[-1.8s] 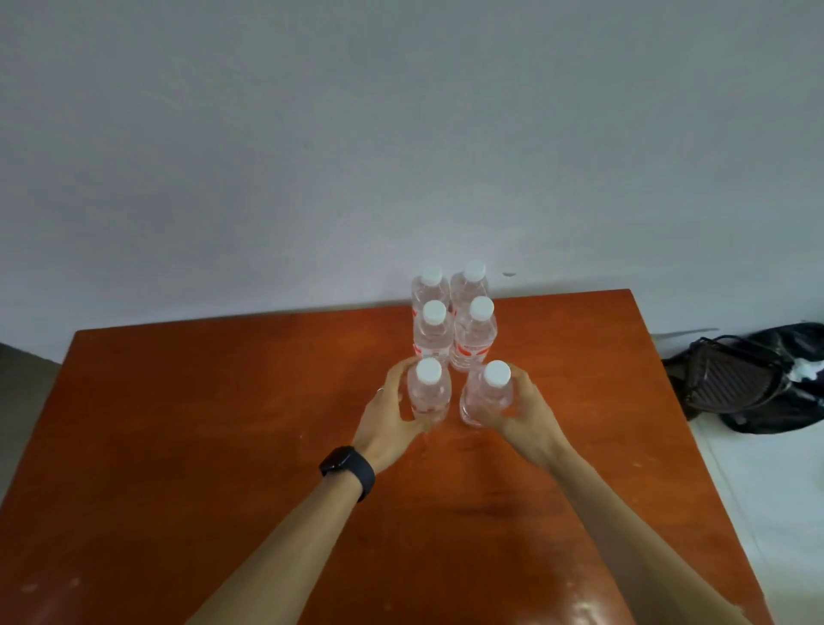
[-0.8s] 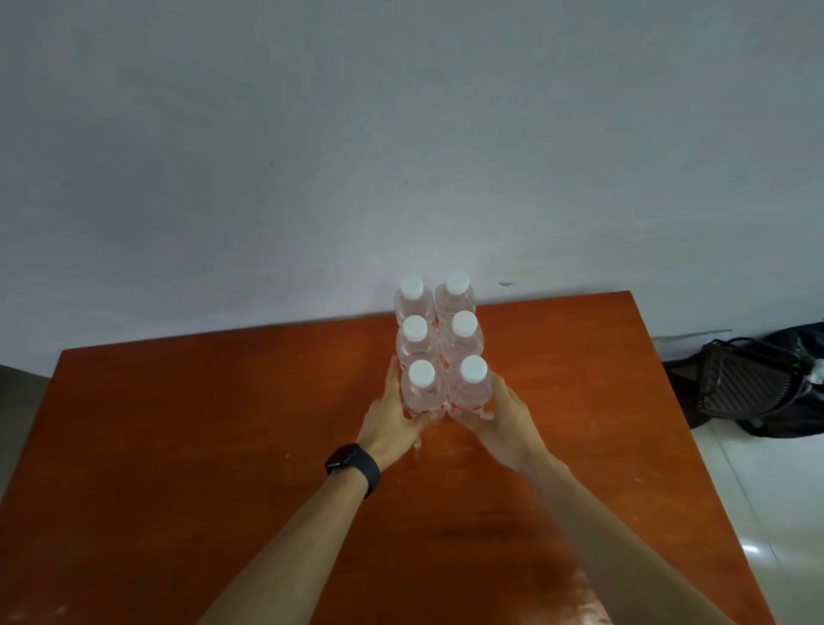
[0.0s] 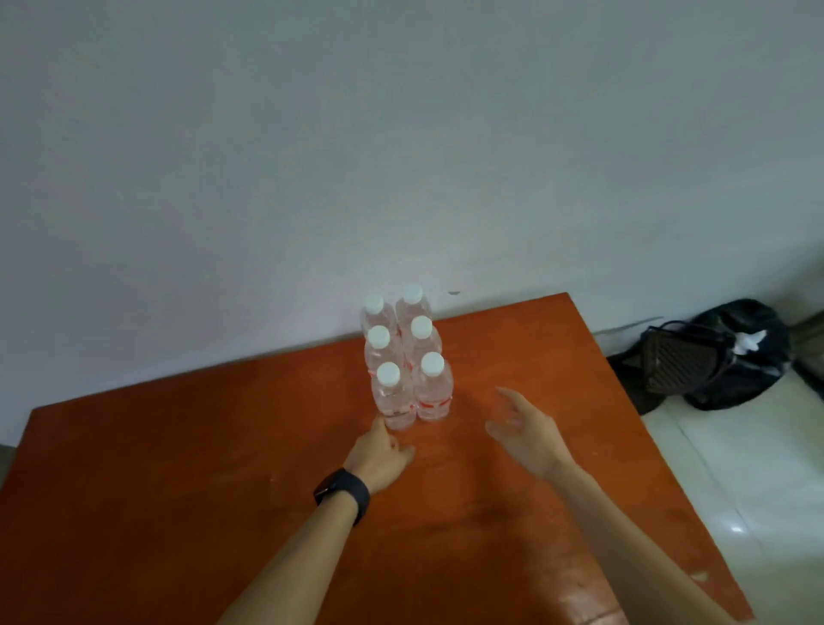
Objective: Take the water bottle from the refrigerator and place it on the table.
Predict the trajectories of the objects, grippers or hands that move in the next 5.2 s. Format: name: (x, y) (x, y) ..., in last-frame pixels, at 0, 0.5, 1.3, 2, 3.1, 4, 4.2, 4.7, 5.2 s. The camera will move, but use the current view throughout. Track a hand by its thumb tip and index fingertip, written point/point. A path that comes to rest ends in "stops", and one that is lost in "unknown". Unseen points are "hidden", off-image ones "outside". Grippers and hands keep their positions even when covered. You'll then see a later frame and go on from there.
left hand: (416, 446)/(394, 424) outside/(810, 569) unknown
right hand: (489, 424)/(497, 385) outside unknown

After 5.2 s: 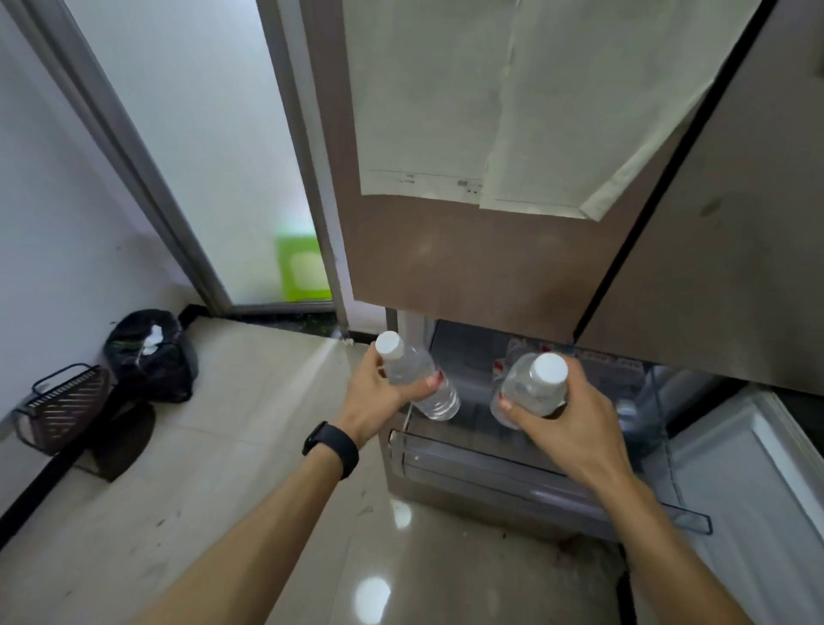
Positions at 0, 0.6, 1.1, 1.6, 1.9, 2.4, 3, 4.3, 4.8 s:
clear water bottle with white cap: (417, 376) (15, 600) outside outside outside outside outside outside hidden
clear water bottle with white cap: (529, 389) (130, 524) outside outside outside outside outside outside hidden
left hand: (437, 385)/(407, 349) (62, 591)/(18, 550) outside outside outside outside outside outside outside
right hand: (502, 408)/(538, 363) (128, 564)/(116, 502) outside outside outside outside outside outside outside

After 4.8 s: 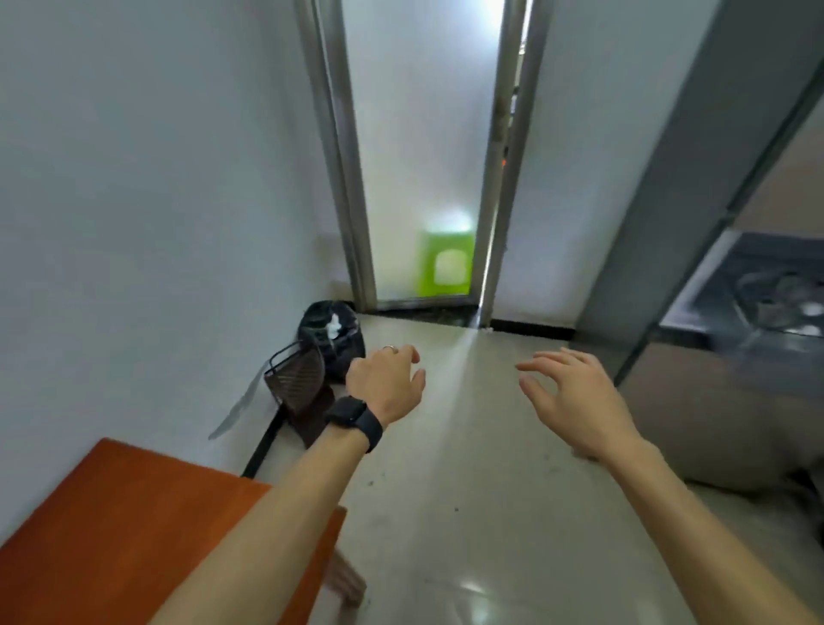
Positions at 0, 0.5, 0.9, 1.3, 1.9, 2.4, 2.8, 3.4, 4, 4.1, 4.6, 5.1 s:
clear water bottle with white cap: hidden (784, 318) (784, 318) (784, 318) (784, 315) (785, 299) (815, 310) (814, 314) outside outside (679, 439) outside
clear water bottle with white cap: hidden (806, 293) (806, 293) (806, 293) (812, 295) outside outside outside outside outside (744, 387) (491, 622)
left hand: (425, 366)/(417, 357) (715, 322)/(704, 319) (816, 306)/(808, 308) outside (795, 325)/(801, 333) (791, 310)/(778, 319) (816, 287)/(788, 279) outside/(813, 308) outside outside (719, 428)/(660, 405) outside
right hand: (522, 375)/(518, 365) outside/(822, 350) outside outside (809, 297)/(804, 317) outside outside outside outside outside (749, 415)/(730, 368) outside/(446, 601)

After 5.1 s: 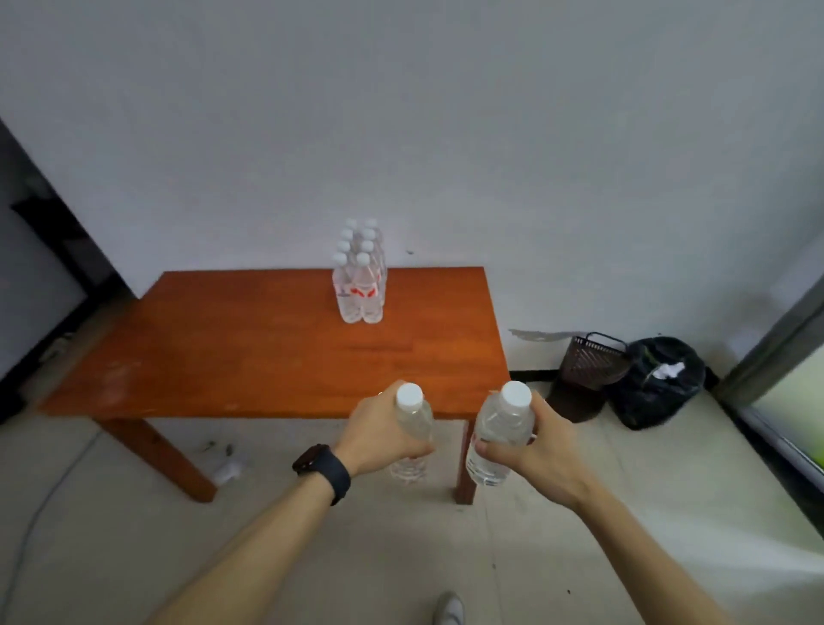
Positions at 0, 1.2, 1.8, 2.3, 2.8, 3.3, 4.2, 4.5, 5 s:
clear water bottle with white cap: (411, 432) (255, 228) (277, 217) (288, 217) (296, 214) (295, 211) (305, 219) hidden hidden
clear water bottle with white cap: (500, 433) (276, 234) (296, 221) (305, 223) (310, 217) (305, 203) (322, 220) hidden hidden
left hand: (437, 447)/(422, 410) (280, 260)/(281, 250) (304, 247)/(301, 241) (309, 253)/(311, 239) (318, 252)/(319, 238) (316, 256)/(311, 231) (467, 341)/(473, 346) (711, 500)/(727, 506) outside
right hand: (479, 450)/(497, 405) (292, 266)/(293, 243) (308, 238)/(315, 227) (326, 234)/(330, 229) (326, 234)/(333, 226) (327, 222)/(331, 213) (491, 362)/(497, 362) (730, 621)/(746, 623) unknown

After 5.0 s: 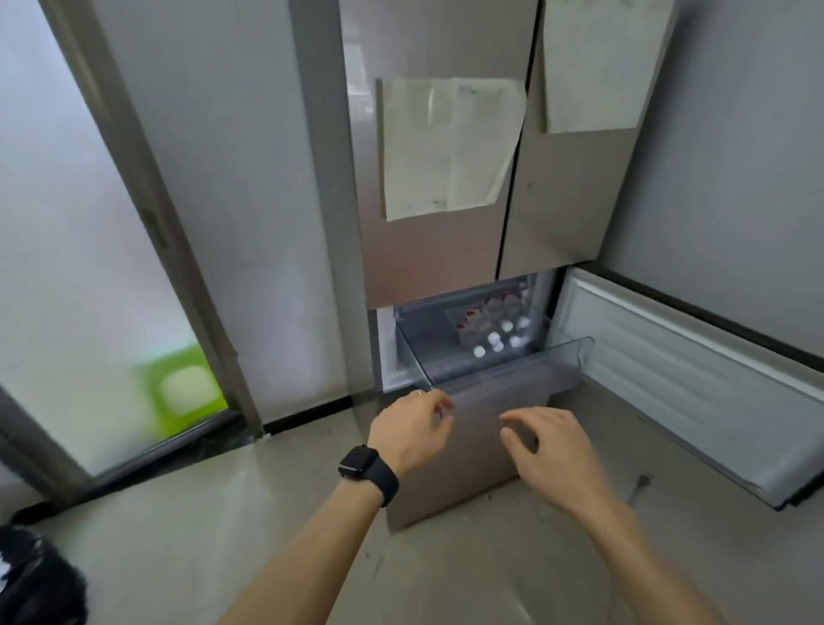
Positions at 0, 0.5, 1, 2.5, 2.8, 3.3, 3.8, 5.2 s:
clear water bottle with white cap: (469, 336) (469, 336) (469, 336) (492, 340) (496, 344) (480, 325) (360, 461) hidden
clear water bottle with white cap: (480, 323) (480, 323) (480, 323) (516, 332) (509, 337) (517, 310) (406, 403) hidden
left hand: (451, 413)/(453, 404) (476, 346)/(476, 345) (492, 343)/(487, 344) (496, 334)/(482, 327) (516, 350)/(487, 334) (497, 324)/(471, 313) (395, 448)/(344, 436) unknown
right hand: (504, 431)/(499, 418) (527, 349)/(524, 347) (509, 326)/(511, 332) (516, 325)/(511, 316) (513, 353)/(503, 327) (516, 323)/(513, 297) (419, 433)/(400, 384) unknown

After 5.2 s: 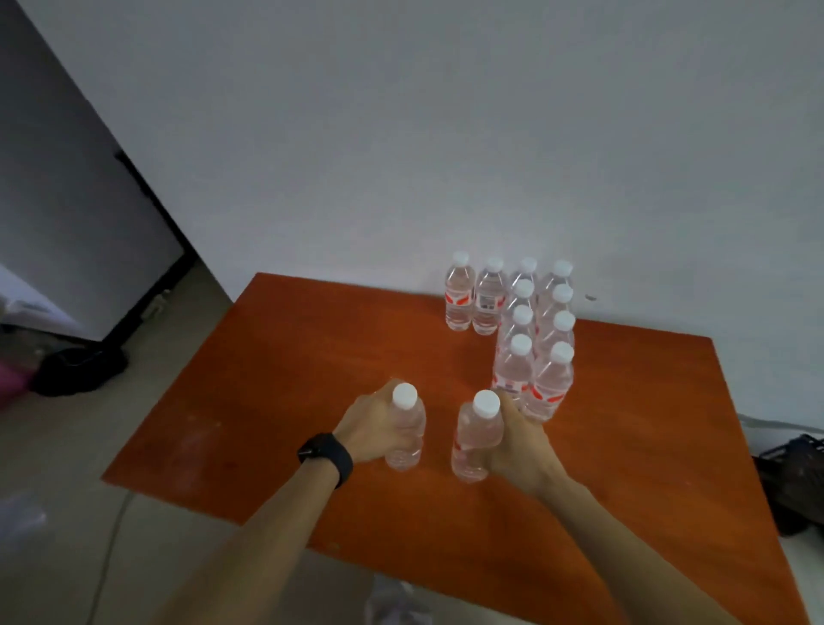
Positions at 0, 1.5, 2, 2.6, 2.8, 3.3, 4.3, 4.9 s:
clear water bottle with white cap: (404, 427) (438, 294) (449, 290) (453, 286) (453, 291) (456, 291) (451, 303) hidden
clear water bottle with white cap: (476, 436) (461, 293) (471, 287) (473, 287) (475, 287) (480, 287) (482, 310) hidden
left hand: (423, 442)/(415, 400) (457, 326)/(445, 299) (466, 324)/(450, 296) (469, 317)/(446, 281) (465, 323)/(449, 298) (468, 324)/(450, 296) (657, 450)/(660, 445) unknown
right hand: (466, 458)/(477, 399) (470, 295)/(480, 285) (486, 284)/(490, 279) (493, 280)/(492, 279) (494, 282)/(493, 274) (499, 278)/(495, 282) (716, 600)/(723, 585) unknown

